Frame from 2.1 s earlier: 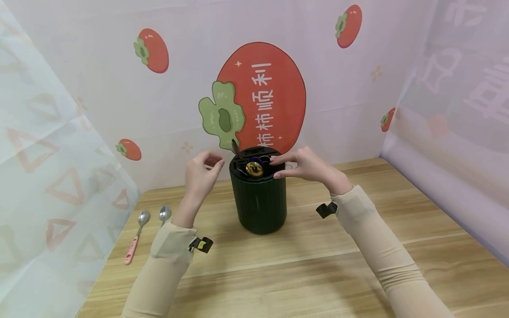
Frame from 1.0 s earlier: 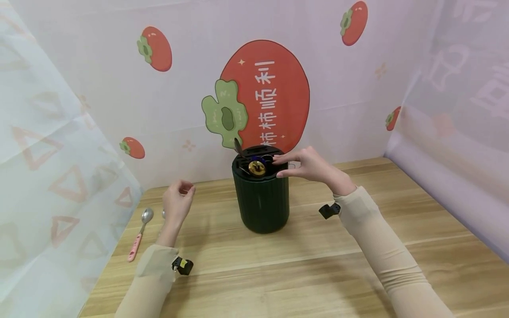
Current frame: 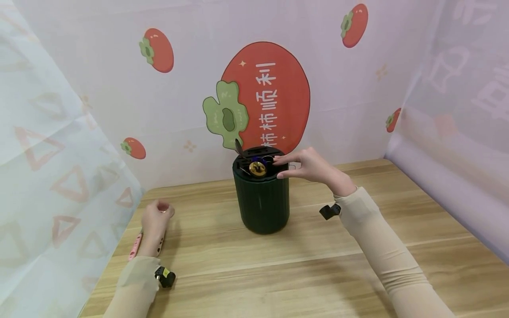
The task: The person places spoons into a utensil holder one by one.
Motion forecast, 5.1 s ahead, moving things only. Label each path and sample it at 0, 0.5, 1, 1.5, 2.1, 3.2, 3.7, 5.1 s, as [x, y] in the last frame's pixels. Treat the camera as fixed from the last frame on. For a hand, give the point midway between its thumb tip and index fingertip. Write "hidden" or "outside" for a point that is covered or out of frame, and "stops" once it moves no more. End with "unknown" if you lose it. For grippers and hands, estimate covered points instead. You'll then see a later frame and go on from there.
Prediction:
spoon with black-and-white patterned handle: [162, 238] [162, 238] [162, 238] [167, 231] [168, 231] [171, 230] [173, 225] [187, 207]
left hand: [167, 207] [164, 217] [160, 228] [163, 229] [164, 230] [169, 226] [172, 222] [186, 201]

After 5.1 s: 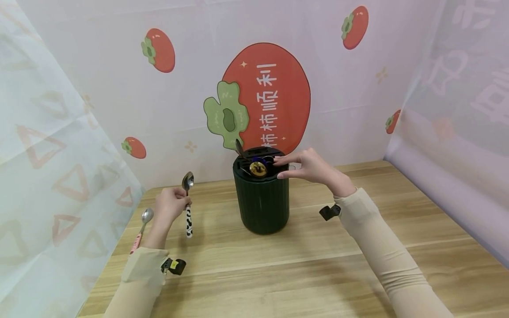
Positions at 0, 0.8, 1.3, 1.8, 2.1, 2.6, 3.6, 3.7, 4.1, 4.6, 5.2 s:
spoon with black-and-white patterned handle: [188, 206] [199, 194] [207, 183] [213, 180] [216, 177] [221, 172] [228, 162] [229, 160] [231, 154] [234, 146] [234, 144]
left hand: [187, 201] [198, 188] [206, 179] [212, 175] [216, 173] [221, 167] [230, 154] [230, 153] [232, 147] [232, 139] [233, 138]

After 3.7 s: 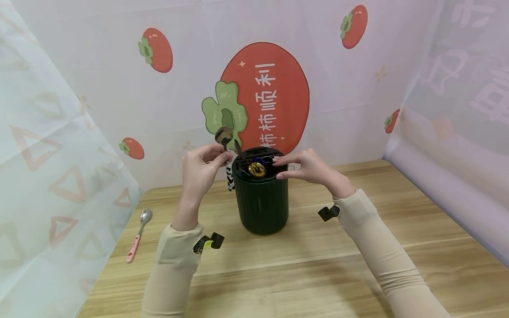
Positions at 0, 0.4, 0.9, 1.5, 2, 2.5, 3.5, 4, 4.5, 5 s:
spoon with black-and-white patterned handle: [227, 161] [230, 155] [232, 147] [232, 145] [237, 145] [240, 149] [239, 158] [243, 159] hidden hidden
left hand: [229, 154] [230, 148] [231, 140] [232, 138] [237, 138] [238, 143] [238, 155] [238, 159] [212, 161] [196, 169]

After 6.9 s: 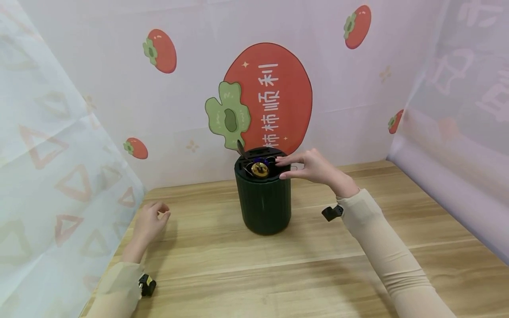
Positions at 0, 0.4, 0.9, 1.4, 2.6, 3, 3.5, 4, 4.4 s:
spoon with pink handle: [142, 235] [142, 235] [142, 235] [142, 238] [144, 237] [147, 237] [147, 237] [150, 233] [154, 231]
left hand: [167, 213] [155, 219] [143, 228] [141, 234] [140, 238] [142, 237] [141, 240] [146, 236] [152, 231]

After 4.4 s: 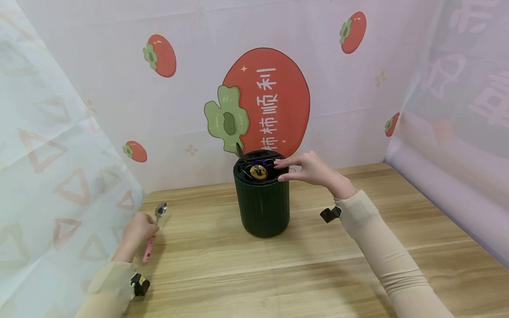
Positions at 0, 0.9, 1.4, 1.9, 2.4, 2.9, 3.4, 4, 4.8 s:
spoon with pink handle: [154, 232] [169, 220] [178, 212] [188, 202] [199, 194] [206, 186] [211, 180] [216, 170] [216, 155]
left hand: [151, 234] [168, 220] [178, 210] [188, 201] [198, 193] [206, 185] [211, 179] [216, 168] [217, 153]

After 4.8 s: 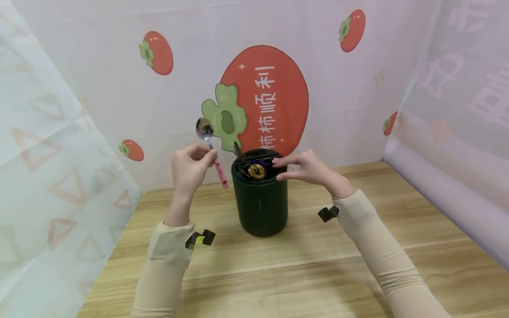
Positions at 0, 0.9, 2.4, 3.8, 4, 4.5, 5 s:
spoon with pink handle: [214, 155] [227, 141] [236, 151] hidden hidden hidden hidden
left hand: [214, 153] [228, 139] [236, 153] [226, 156] [221, 158] [214, 170] [206, 180]
right hand: [276, 173] [276, 173] [276, 173] [276, 174] [276, 173] [285, 169] [307, 173]

